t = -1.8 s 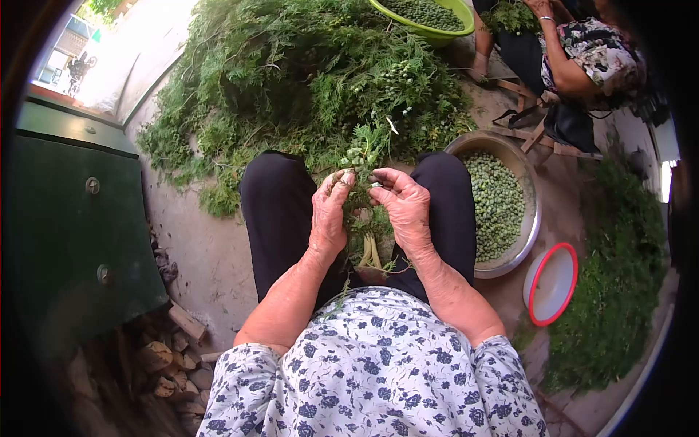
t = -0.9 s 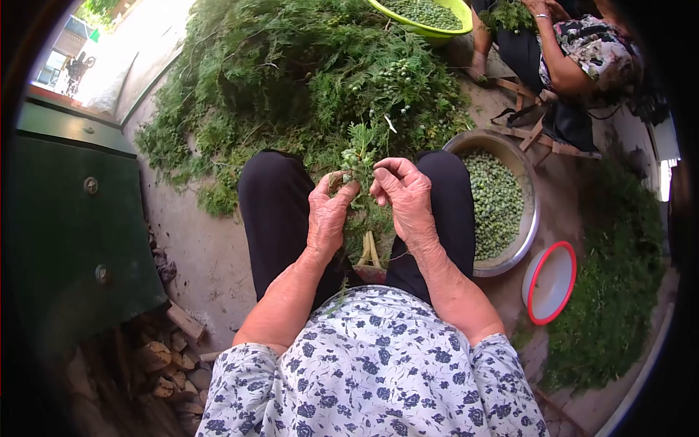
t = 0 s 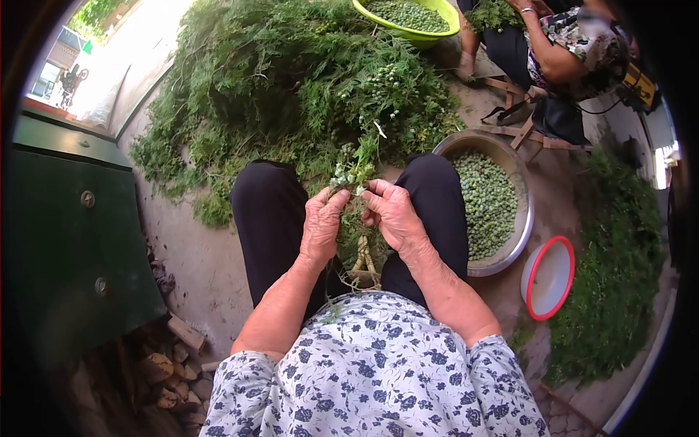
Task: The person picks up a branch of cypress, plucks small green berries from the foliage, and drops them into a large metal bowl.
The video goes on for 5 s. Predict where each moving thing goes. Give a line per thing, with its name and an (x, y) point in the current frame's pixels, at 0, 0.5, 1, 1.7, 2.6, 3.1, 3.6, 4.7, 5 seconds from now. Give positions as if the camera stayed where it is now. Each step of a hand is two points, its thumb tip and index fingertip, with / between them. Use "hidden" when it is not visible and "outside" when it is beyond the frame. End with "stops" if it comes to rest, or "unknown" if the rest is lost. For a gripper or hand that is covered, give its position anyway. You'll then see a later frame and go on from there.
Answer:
cypress sprig with berries: (352, 181) (350, 181) (362, 190) (360, 203) (364, 201) (344, 179) (345, 179) (339, 180) (351, 186)
first handful of green berries: (360, 191) (501, 192) hidden hidden hidden hidden hidden hidden hidden
left hand: (345, 189)/(352, 194) (348, 190)/(350, 185) (356, 197)/(359, 199) (362, 211)/(366, 208) (362, 201)/(362, 203) (334, 189)/(340, 185) (339, 187)/(344, 185) (334, 185)/(335, 189) (342, 189)/(344, 190)
right hand: (362, 193)/(358, 191) (496, 191)/(502, 184) (419, 184)/(425, 166) (352, 181)/(364, 191) (358, 151)/(377, 172) (489, 129)/(490, 151) (517, 192)/(516, 186) (384, 177)/(385, 161) (360, 182)/(368, 172)

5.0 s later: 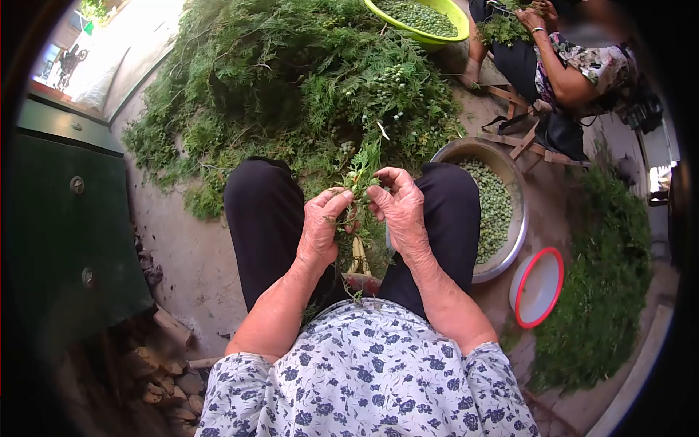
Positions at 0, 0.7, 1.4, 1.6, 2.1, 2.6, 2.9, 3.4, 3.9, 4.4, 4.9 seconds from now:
cypress sprig with berries: (358, 190) (361, 191) (354, 189) (359, 192) (363, 190) (348, 176) (356, 185) (351, 176) (352, 144) (356, 168) (363, 181)
second handful of green berries: hidden hidden hidden hidden (372, 198) (383, 186) (428, 182) (502, 177) hidden hidden hidden
left hand: (349, 192)/(351, 193) (356, 194)/(354, 200) (343, 195)/(344, 202) (354, 198)/(352, 201) (362, 197)/(359, 200) (342, 187)/(340, 192) (351, 197)/(351, 200) (349, 192)/(347, 196) (352, 156)/(355, 146) (358, 185)/(360, 179) (360, 194)/(361, 195)
right hand: (369, 187)/(376, 177) (378, 176)/(380, 179) (370, 183)/(363, 184) (375, 181)/(371, 181) (384, 172)/(374, 180) (390, 172)/(386, 170) (360, 196)/(358, 190) (500, 180)/(504, 165) (516, 217)/(519, 211) (360, 181)/(368, 169) (408, 163)/(396, 168)

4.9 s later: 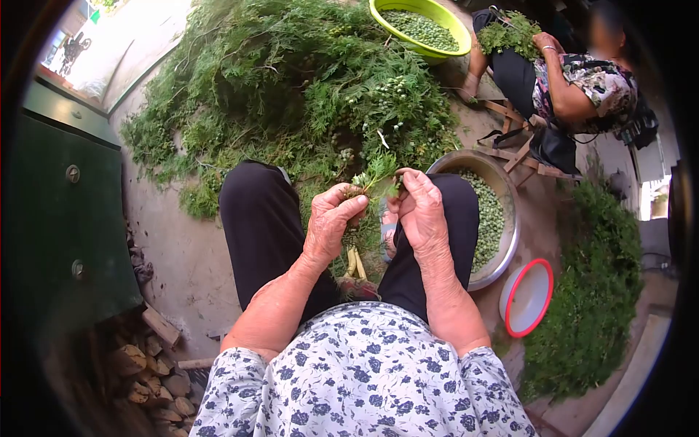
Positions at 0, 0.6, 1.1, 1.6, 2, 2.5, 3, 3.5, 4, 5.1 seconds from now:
cypress sprig with berries: (369, 185) (378, 196) (369, 198) (360, 196) (358, 191) (365, 183) (366, 195) (297, 165) (276, 161) (326, 187)
third handful of green berries: hidden hidden hidden hidden (367, 205) (394, 194) (458, 200) (503, 205) hidden hidden
left hand: (366, 197)/(366, 199) (369, 200)/(368, 208) (362, 205)/(363, 205) (357, 204)/(358, 208) (350, 197)/(353, 197) (358, 195)/(354, 192) (370, 208)/(367, 203) (285, 152)/(291, 152) (262, 152)/(271, 149) (338, 189)/(328, 171)
right hand: (412, 170)/(400, 175) (383, 191)/(374, 184) (372, 198)/(373, 191) (372, 195)/(377, 187) (365, 209)/(368, 198) (398, 189)/(394, 173) (383, 187)/(378, 196) (509, 199)/(509, 189) (482, 185)/(478, 175) (345, 215)/(347, 209)

